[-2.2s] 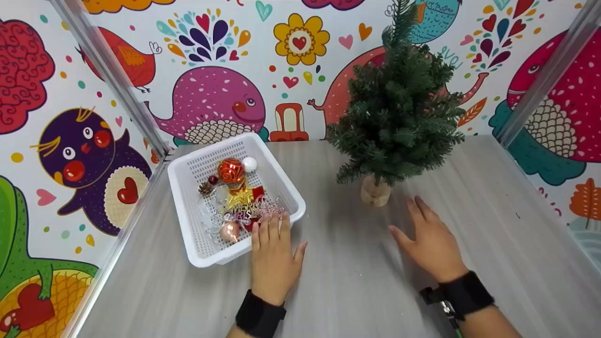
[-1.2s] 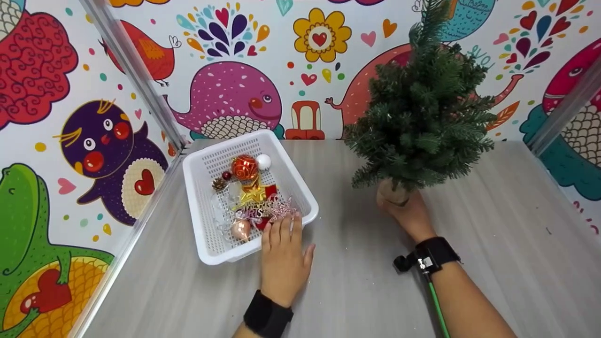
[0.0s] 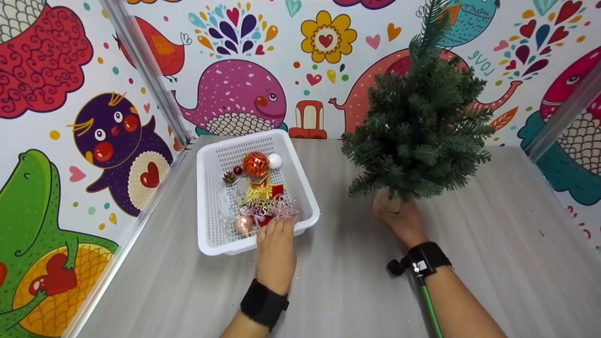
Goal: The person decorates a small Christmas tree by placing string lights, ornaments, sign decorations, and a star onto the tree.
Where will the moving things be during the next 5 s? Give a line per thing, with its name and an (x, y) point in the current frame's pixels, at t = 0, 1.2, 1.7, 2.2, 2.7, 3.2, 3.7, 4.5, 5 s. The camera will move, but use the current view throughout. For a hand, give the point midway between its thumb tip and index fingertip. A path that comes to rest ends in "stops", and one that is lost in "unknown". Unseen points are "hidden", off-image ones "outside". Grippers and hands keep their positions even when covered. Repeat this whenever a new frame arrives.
small green Christmas tree: (420, 128) (408, 153) (406, 162) stops
white plastic basket: (257, 191) (255, 197) (251, 203) stops
large red bauble with gold swirls: (255, 165) (255, 165) (255, 165) (255, 165) (255, 165) (255, 165) (279, 172) (287, 162) (314, 160)
left hand: (291, 233) (281, 257) (275, 267) (279, 268) (274, 210) (279, 155) (279, 174) (283, 166) (305, 179)
right hand: (384, 202) (377, 226) (366, 239) (366, 242) (367, 240) (369, 235) (367, 239) (367, 246) (398, 273)

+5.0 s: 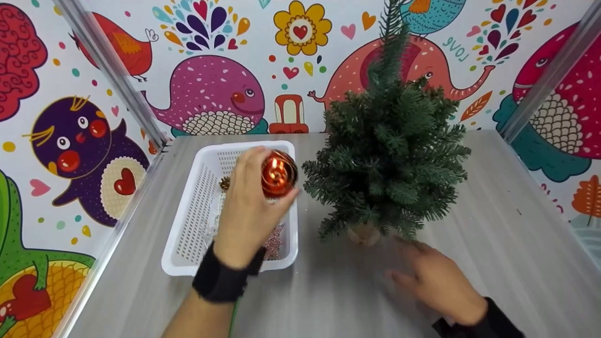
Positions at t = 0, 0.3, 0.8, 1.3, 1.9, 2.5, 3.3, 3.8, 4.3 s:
large red bauble with gold swirls: (276, 174) (344, 251) (387, 283) (396, 279) (396, 282) (374, 296) (371, 285) (368, 251) (371, 254)
left hand: (287, 177) (355, 254) (394, 299) (373, 266) (379, 282) (379, 276) (375, 252) (370, 223) (367, 214)
right hand: (387, 264) (384, 275) (369, 271) (384, 269) (380, 271) (362, 288) (381, 257) (378, 226) (379, 219)

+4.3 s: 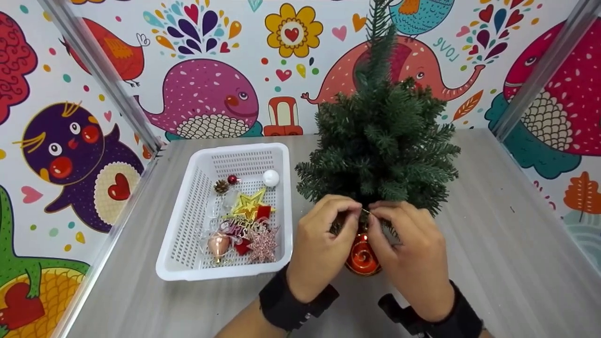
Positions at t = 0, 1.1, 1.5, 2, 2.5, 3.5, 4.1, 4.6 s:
white ball ornament: (270, 178) (270, 178) (270, 178) (270, 178) (270, 178) (273, 179) (258, 141) (320, 229)
left hand: (359, 215) (360, 222) (359, 224) (336, 215) (264, 147) (275, 182) (271, 140) (341, 225)
right hand: (371, 220) (373, 227) (369, 233) (374, 264) (312, 336) (305, 320) (308, 326) (380, 282)

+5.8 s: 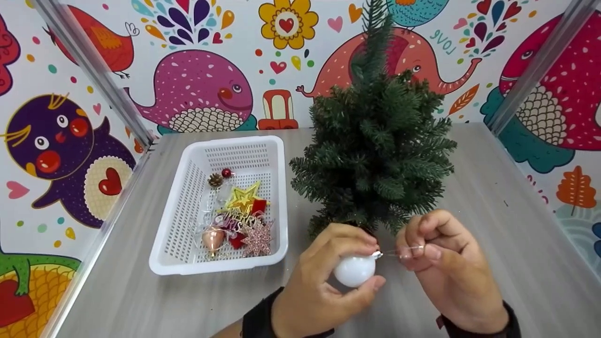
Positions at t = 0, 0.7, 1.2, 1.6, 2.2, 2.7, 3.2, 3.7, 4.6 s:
white ball ornament: (354, 268) (392, 281) (406, 245) (395, 221) (390, 219) (388, 224) (383, 223) (382, 235) (380, 232)
left hand: (377, 270) (396, 254) (401, 217) (390, 191) (384, 184) (380, 195) (382, 213) (385, 239) (272, 162)
right hand: (423, 243) (396, 253) (411, 217) (405, 190) (400, 181) (395, 193) (405, 200) (401, 216) (318, 329)

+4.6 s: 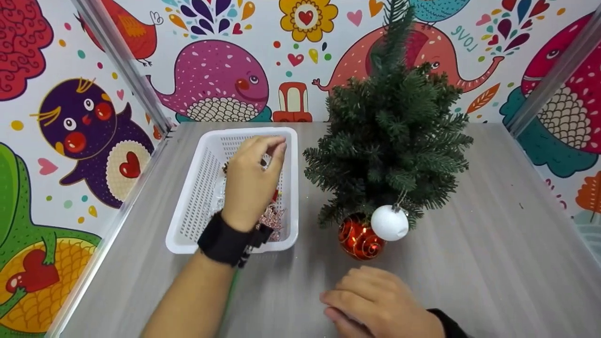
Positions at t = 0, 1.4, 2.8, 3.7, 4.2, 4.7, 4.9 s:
pink glitter star ornament: (271, 222) hidden (265, 179) (395, 260) (374, 267) (353, 279) (356, 278)
left hand: (287, 150) (273, 219) (273, 176) (351, 233) (338, 240) (365, 244) (376, 253)
right hand: (324, 310) (299, 301) (307, 293) (387, 262) (364, 276) (351, 284) (364, 276)

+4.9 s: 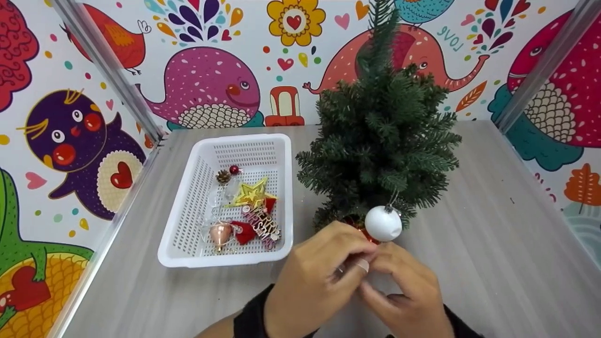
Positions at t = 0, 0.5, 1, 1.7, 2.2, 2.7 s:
pink glitter star ornament: (351, 281) (359, 280) (391, 223) (413, 149) (411, 154) (395, 154)
left hand: (370, 254) (361, 262) (391, 179) (419, 77) (405, 98) (390, 116)
right hand: (360, 278) (381, 267) (420, 184) (428, 90) (418, 109) (437, 109)

